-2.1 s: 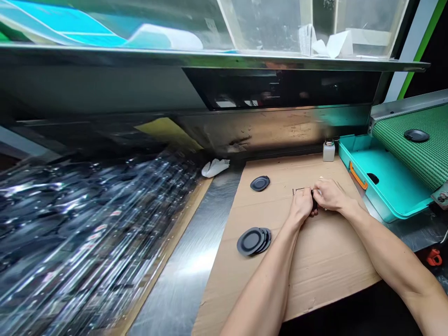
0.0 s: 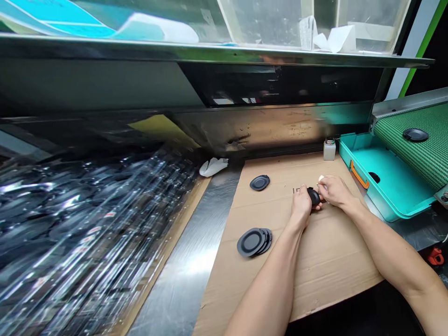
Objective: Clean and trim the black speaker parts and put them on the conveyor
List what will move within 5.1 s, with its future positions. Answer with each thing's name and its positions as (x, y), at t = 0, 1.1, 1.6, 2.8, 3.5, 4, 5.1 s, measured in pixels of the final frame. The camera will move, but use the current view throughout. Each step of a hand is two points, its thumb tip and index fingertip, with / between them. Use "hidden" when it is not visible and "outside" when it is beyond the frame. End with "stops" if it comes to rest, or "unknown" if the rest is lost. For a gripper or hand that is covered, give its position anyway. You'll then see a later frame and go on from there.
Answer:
black round speaker part: (313, 197) (305, 193) (302, 188) (314, 186) (310, 194) (300, 218) (294, 244)
small crumpled white cloth: hidden (338, 203) (336, 215) stops
left hand: (305, 185)/(317, 190) (299, 185)/(312, 186) (294, 183)/(306, 180) (326, 190)/(305, 167) (318, 193)/(307, 183) (288, 213)/(307, 205) (276, 246)/(291, 230)
right hand: (320, 186)/(320, 192) (322, 186)/(323, 194) (317, 184)/(318, 184) (327, 185)/(330, 179) (327, 182)/(330, 177) stops

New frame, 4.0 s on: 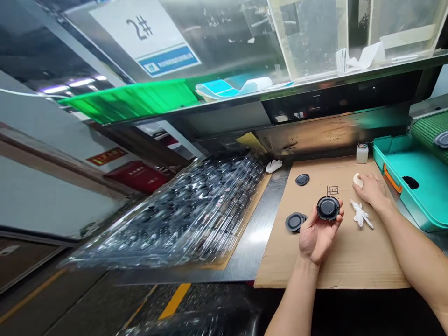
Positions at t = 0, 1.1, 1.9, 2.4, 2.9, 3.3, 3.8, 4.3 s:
black round speaker part: (328, 208) (322, 227) (301, 219) (317, 253) (335, 290) (351, 322) (357, 322) (351, 312)
stack of black round speaker parts: (295, 222) (295, 222) (302, 223) (318, 257) (336, 294) (351, 325) (358, 326) (351, 315)
left hand: (318, 202)/(334, 199) (308, 224)/(320, 217) (306, 228)/(305, 207) unknown
right hand: (356, 184)/(360, 180) (355, 183)/(360, 177) (355, 183)/(359, 179) outside outside outside outside outside

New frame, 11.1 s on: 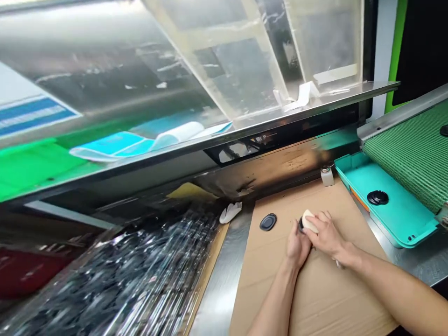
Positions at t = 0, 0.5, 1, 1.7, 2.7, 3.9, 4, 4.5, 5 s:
black round speaker part: (302, 224) (299, 222) (301, 222) (301, 227) (291, 223) (294, 223) (293, 223) (293, 222) (300, 224)
cream half-round sponge: (309, 221) (305, 211) (322, 210) (309, 232) (321, 208) stops
small crumpled white cloth: (339, 263) (339, 263) (339, 263) (339, 263) (339, 263) (322, 167) (321, 167) (297, 212) (297, 228)
left hand: (295, 219)/(306, 212) (293, 217)/(302, 212) (288, 218)/(301, 214) (295, 218)/(305, 217) (280, 219)/(292, 213) (284, 215)/(295, 212) (283, 215)/(294, 212) (285, 217)/(292, 212) (294, 219)/(302, 214)
right hand: (308, 229)/(306, 222) (303, 225)/(301, 216) (321, 214)/(319, 203) (307, 229)/(303, 225) (334, 214)/(343, 206) (330, 163)/(329, 164) (329, 162)/(329, 162) (299, 206)/(300, 203) (300, 228)/(299, 228)

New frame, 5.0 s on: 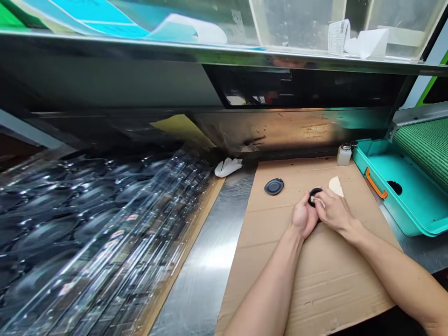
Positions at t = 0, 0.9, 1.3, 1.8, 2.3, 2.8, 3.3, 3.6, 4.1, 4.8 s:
black round speaker part: (315, 196) (315, 198) (314, 196) (312, 197) (315, 200) (319, 201) (308, 197) stops
small crumpled white cloth: (313, 199) hidden hidden (315, 205) (320, 193) (323, 191) (332, 207) (337, 216) (337, 216) (329, 204)
left hand: (308, 189)/(319, 187) (308, 191)/(318, 185) (308, 191)/(319, 186) (307, 191)/(319, 187) (308, 192)/(317, 191) (312, 191)/(323, 191) (301, 190)/(312, 186) (302, 189)/(311, 184) (295, 191)/(313, 191) (292, 185)/(313, 191)
right hand: (315, 200)/(312, 200) (319, 191)/(319, 192) (317, 199)/(314, 198) (316, 204)/(314, 203) (321, 196)/(320, 196) (325, 192)/(324, 191) (317, 215)/(320, 219) (335, 186)/(339, 184) (332, 195)/(329, 182) (329, 203)/(332, 207)

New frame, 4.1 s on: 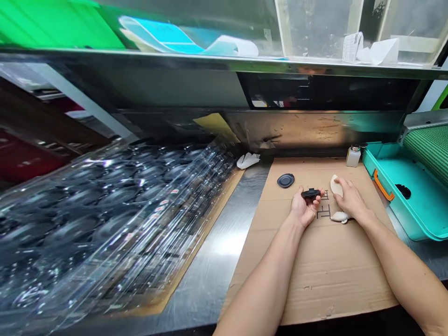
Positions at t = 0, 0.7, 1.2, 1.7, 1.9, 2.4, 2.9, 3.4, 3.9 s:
black round speaker part: (311, 194) (312, 194) (323, 205) (325, 205) (324, 204) (326, 207) (325, 205) (324, 207) (327, 209)
small crumpled white cloth: (340, 217) (335, 202) hidden hidden hidden hidden hidden hidden hidden
left hand: (303, 187)/(320, 187) (301, 181)/(320, 188) (320, 184)/(330, 202) (321, 184)/(332, 202) (321, 184)/(331, 203) (324, 186)/(333, 205) stops
right hand: (337, 194)/(335, 181) (333, 200)/(336, 204) (326, 195)/(325, 198) (328, 196)/(329, 200) stops

